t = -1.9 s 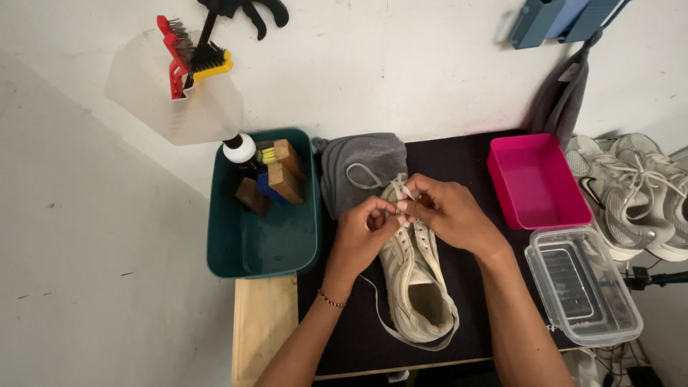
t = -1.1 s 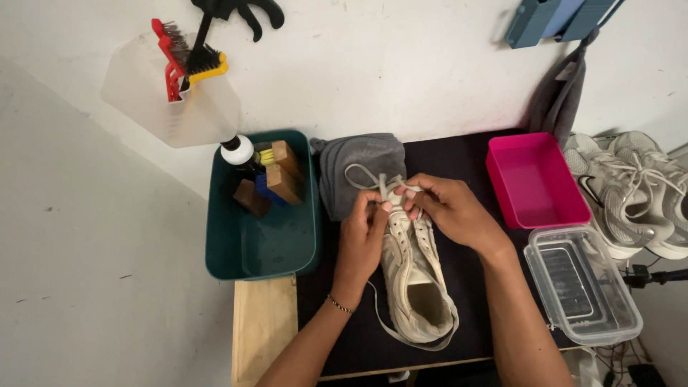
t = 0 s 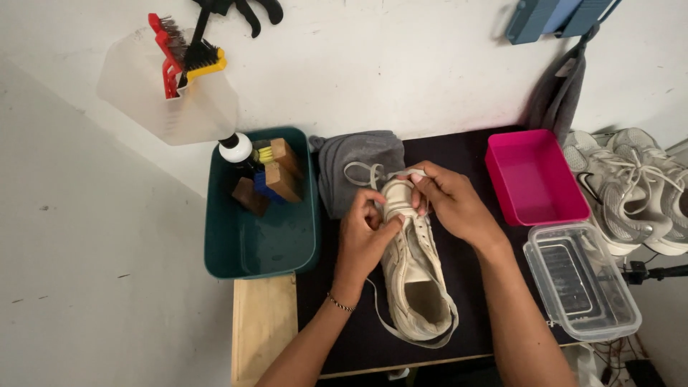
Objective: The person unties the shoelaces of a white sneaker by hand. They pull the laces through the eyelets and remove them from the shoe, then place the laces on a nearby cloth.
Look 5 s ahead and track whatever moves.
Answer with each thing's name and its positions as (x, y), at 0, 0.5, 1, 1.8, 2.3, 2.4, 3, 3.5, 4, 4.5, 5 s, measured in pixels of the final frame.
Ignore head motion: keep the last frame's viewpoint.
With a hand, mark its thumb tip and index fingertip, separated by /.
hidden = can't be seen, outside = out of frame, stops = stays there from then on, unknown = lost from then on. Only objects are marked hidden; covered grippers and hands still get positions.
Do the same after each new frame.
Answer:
white shoelace: (400, 174) (405, 170) (412, 179) (431, 145) (419, 173) (415, 172) (421, 174) (419, 176) (423, 175) (415, 172) (410, 169)
left hand: (403, 219)/(385, 205) (401, 220)/(398, 209) (383, 206)/(369, 181) (402, 218)/(415, 206) (400, 217)/(415, 206) (399, 216)/(414, 206) (400, 216)/(415, 207) (402, 218)/(404, 203) (400, 215)/(412, 205) stops
right hand: (416, 177)/(399, 183) (426, 169)/(406, 171) (405, 200)/(419, 203) (433, 171)/(441, 148) (417, 182)/(449, 142) (417, 186)/(432, 167) (436, 164)/(437, 165) (405, 212)/(422, 217) (433, 163)/(438, 167) (407, 208)/(413, 204) (406, 219)/(414, 210)

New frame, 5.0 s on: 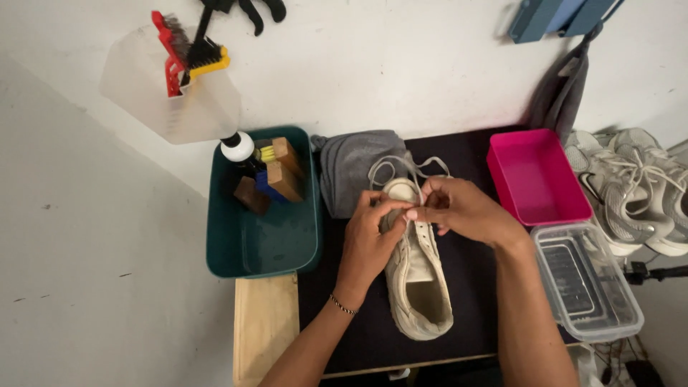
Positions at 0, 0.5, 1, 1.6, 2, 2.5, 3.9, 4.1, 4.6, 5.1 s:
white shoelace: (413, 169) (411, 169) (412, 169) (413, 169) (415, 169) (406, 168) (406, 114) (379, 130) (389, 120) (391, 121)
left hand: (404, 215)/(413, 206) (403, 214)/(411, 207) (403, 213)/(415, 207) (403, 211)/(416, 206) (403, 213)/(414, 209) (400, 206)/(394, 186) (369, 59)/(379, 42) (355, 63)/(365, 38) (378, 118)/(359, 75) (369, 117)/(349, 100)
right hand: (408, 218)/(417, 209) (410, 210)/(420, 203) (417, 188)/(423, 193) (427, 183)/(429, 195) (431, 181)/(432, 189) (399, 215)/(405, 215) (418, 168)/(420, 170) (401, 174)/(402, 170) (397, 173)/(394, 173) (411, 150)/(410, 153)

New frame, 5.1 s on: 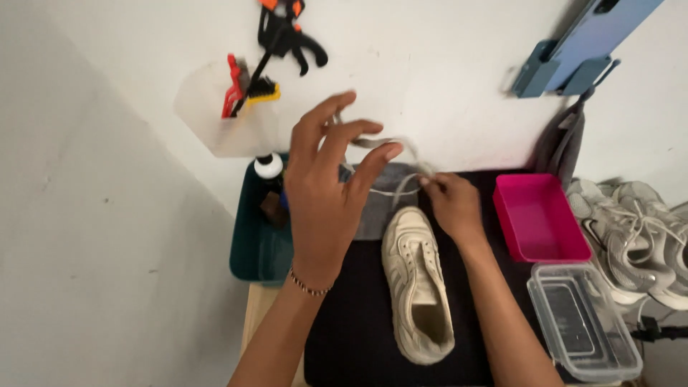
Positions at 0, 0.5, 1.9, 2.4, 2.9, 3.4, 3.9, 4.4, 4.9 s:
white shoelace: (409, 153) (421, 151) (425, 142) (467, 175) (440, 178) (428, 154) (464, 167) (521, 101) (546, 69)
left hand: (395, 144)/(379, 130) (422, 138)/(448, 120) (393, 115)/(392, 106) (377, 178)/(364, 126) (437, 181)/(444, 172) (410, 134)/(422, 120) (465, 155)/(477, 152) (513, 97)/(512, 88) (536, 52)/(533, 61)
right hand: (423, 181)/(423, 184) (445, 202)/(430, 146) (424, 186)/(412, 203) (498, 158)/(480, 177) (454, 178)/(442, 192) (435, 175)/(424, 192) (464, 155)/(467, 190) (528, 107)/(532, 103) (548, 72)/(551, 75)

